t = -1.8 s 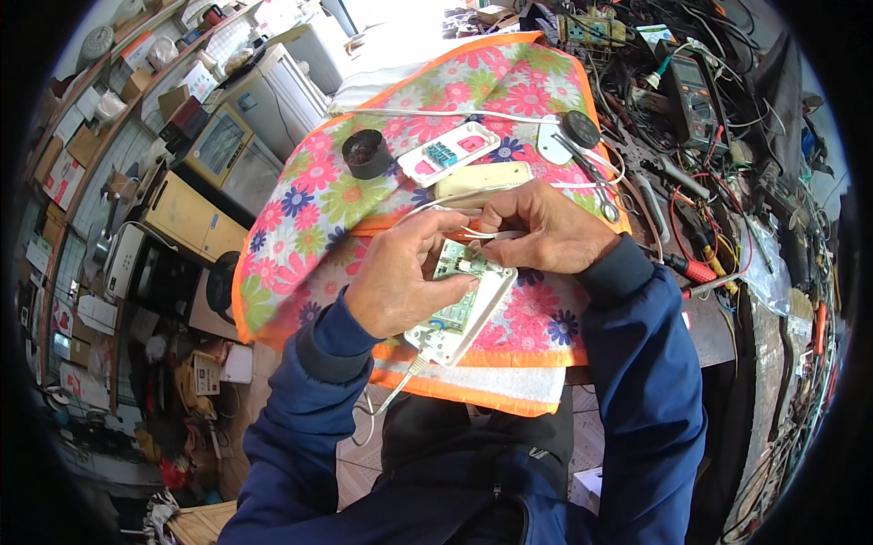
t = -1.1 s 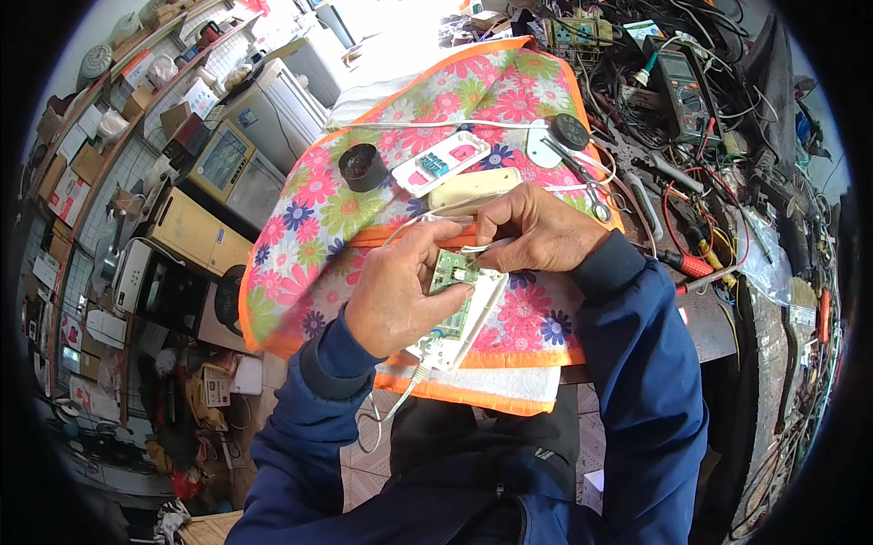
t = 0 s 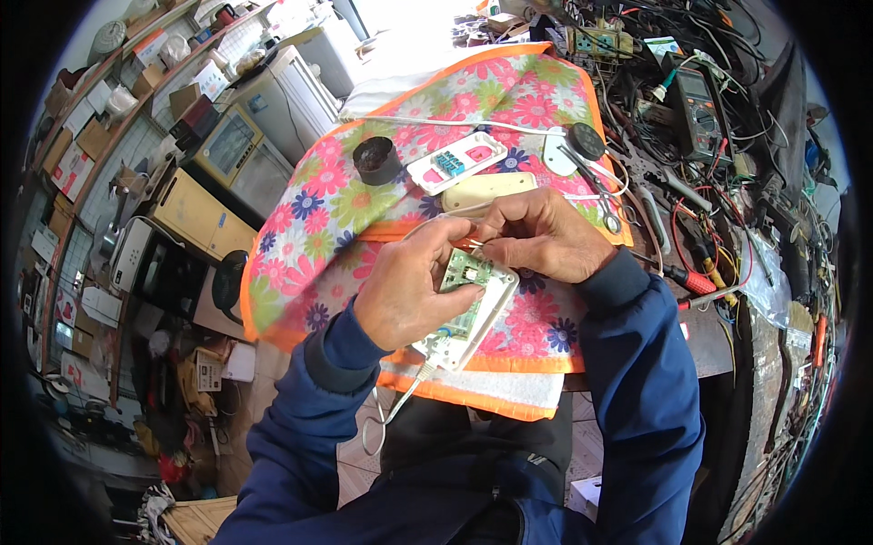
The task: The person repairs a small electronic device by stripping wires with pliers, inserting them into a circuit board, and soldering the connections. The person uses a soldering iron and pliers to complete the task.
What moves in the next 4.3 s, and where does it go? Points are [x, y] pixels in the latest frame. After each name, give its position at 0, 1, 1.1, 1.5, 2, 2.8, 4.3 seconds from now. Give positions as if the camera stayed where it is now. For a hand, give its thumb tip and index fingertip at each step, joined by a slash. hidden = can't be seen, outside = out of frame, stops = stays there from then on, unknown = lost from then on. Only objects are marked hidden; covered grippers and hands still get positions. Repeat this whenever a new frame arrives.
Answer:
right hand: [486, 257]/[486, 256] [493, 265]/[501, 265] [492, 265]/[501, 266] [492, 267]/[496, 266] [492, 268]/[496, 265] [492, 270]/[503, 267] [489, 276]/[501, 269]

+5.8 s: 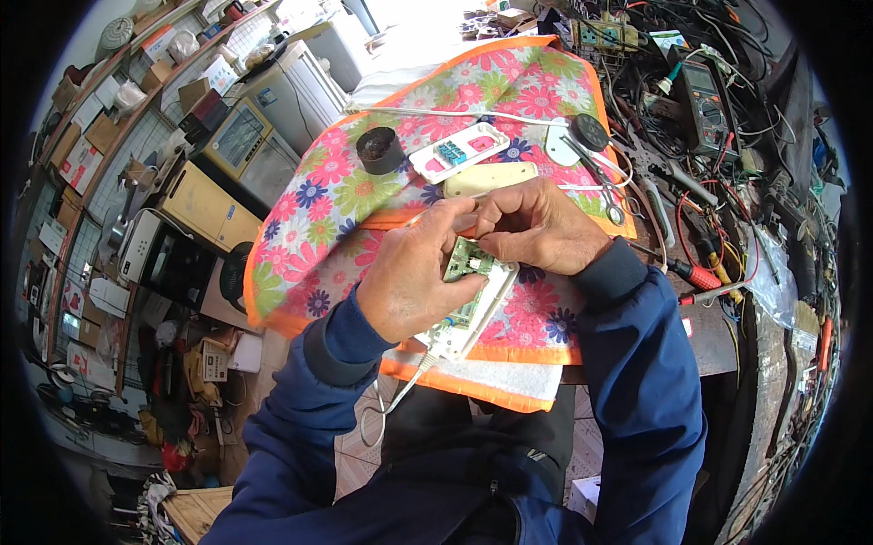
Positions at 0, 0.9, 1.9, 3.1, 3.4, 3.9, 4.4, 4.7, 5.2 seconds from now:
left hand: [481, 281]/[468, 208] [476, 276]/[472, 198] [476, 277]/[462, 188] [471, 276]/[469, 229] [463, 275]/[468, 224] [469, 276]/[461, 213] [473, 276]/[460, 207] stops
right hand: [484, 248]/[483, 247] [485, 260]/[499, 254] [481, 262]/[480, 250] [488, 227]/[490, 232] [500, 244]/[501, 244] [490, 248]/[492, 248] [491, 248]/[495, 248] [495, 254]/[498, 250] [498, 257]/[499, 251]

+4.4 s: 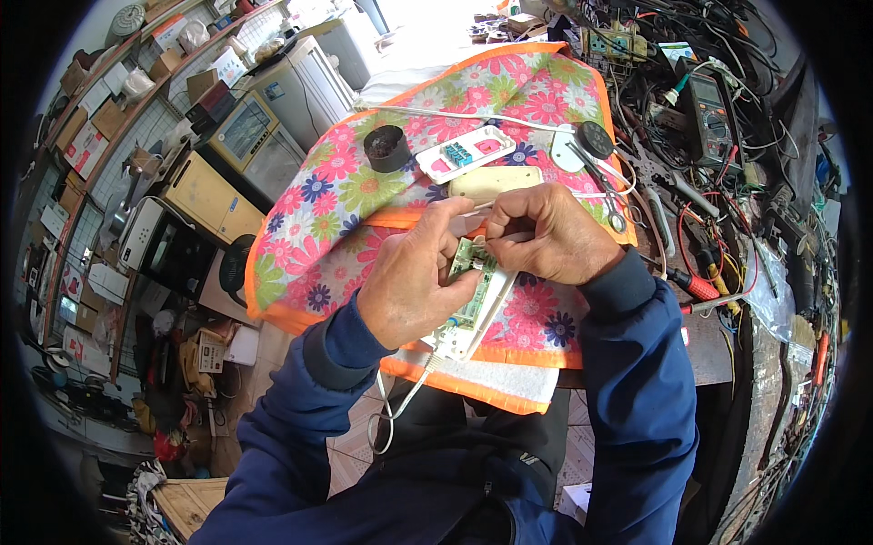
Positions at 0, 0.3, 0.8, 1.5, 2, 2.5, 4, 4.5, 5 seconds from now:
green circuit board: [472, 289] [472, 289] [473, 291] [472, 275] [467, 272] [472, 278] [466, 290] [467, 281] [471, 276]
white cable with stripped wire ends: [662, 243] [662, 243] [663, 246] [662, 244] [658, 248] [653, 269] [651, 264] [649, 272] [652, 273]
left hand: [473, 276]/[464, 208] [474, 278]/[463, 207] [473, 278]/[466, 206] [475, 279]/[467, 208] [468, 282]/[468, 212] [469, 291]/[473, 213] [466, 271]/[467, 250] stops
right hand: [493, 250]/[497, 250] [497, 256]/[500, 252] [499, 259]/[501, 253] [495, 256]/[497, 254] [486, 263]/[487, 253] [498, 285]/[498, 271] [502, 311]/[507, 292] [517, 299]/[517, 287] [521, 312]/[519, 287]

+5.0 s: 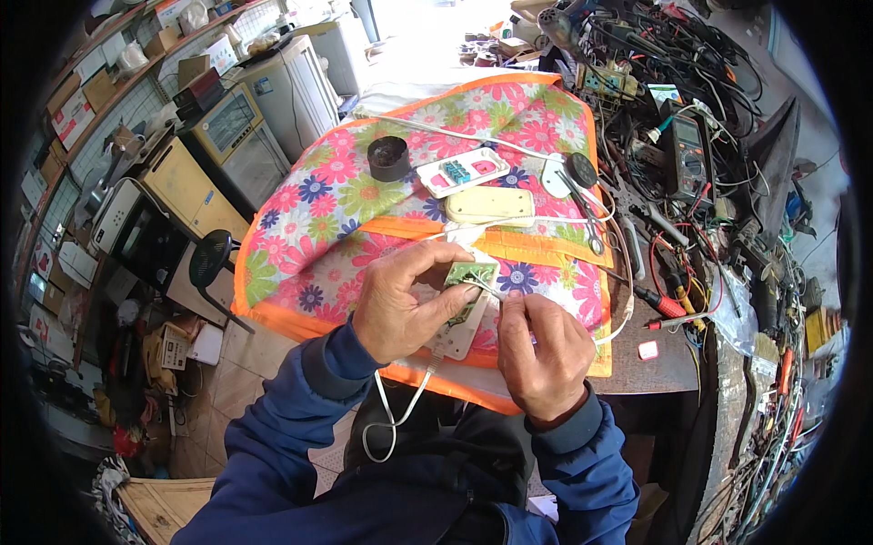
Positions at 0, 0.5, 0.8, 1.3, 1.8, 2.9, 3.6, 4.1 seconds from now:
green circuit board: [468, 286] [465, 284] [464, 285] [463, 287] [468, 298] [489, 359] [493, 356] [494, 350]
white cable with stripped wire ends: [632, 289] [632, 290] [633, 292] [636, 291] [636, 294] [636, 320] stops
left hand: [469, 292]/[465, 260] [471, 297]/[469, 261] [473, 300]/[471, 262] [479, 305]/[471, 269] [476, 318]/[468, 287] [479, 360]/[479, 362] [478, 368]/[487, 355] [481, 367]/[488, 355]
right hand: [512, 320]/[513, 297] [509, 319]/[510, 297] [508, 320]/[509, 298] [512, 323]/[511, 301] [501, 333]/[503, 317] [510, 373]/[519, 354] [516, 372]/[524, 358] [516, 367]/[522, 357]

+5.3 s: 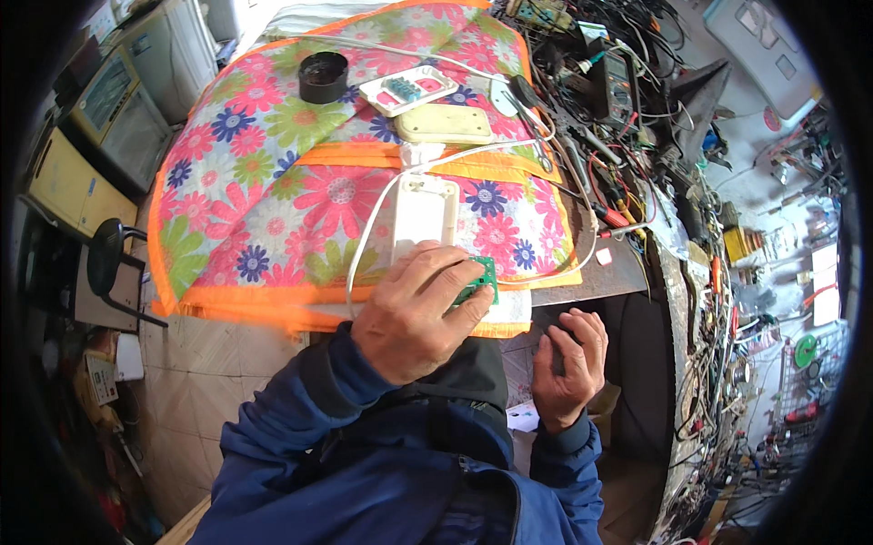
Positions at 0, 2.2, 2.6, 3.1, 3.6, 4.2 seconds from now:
blue and black soldering iron: hidden [775, 402] [600, 329] [564, 352] [546, 355] [531, 359]
right hand: [549, 342]/[556, 332] [770, 428]/[778, 409] [628, 373]/[622, 335] [569, 366]/[574, 343] [545, 377]/[556, 345] [525, 382]/[541, 354]

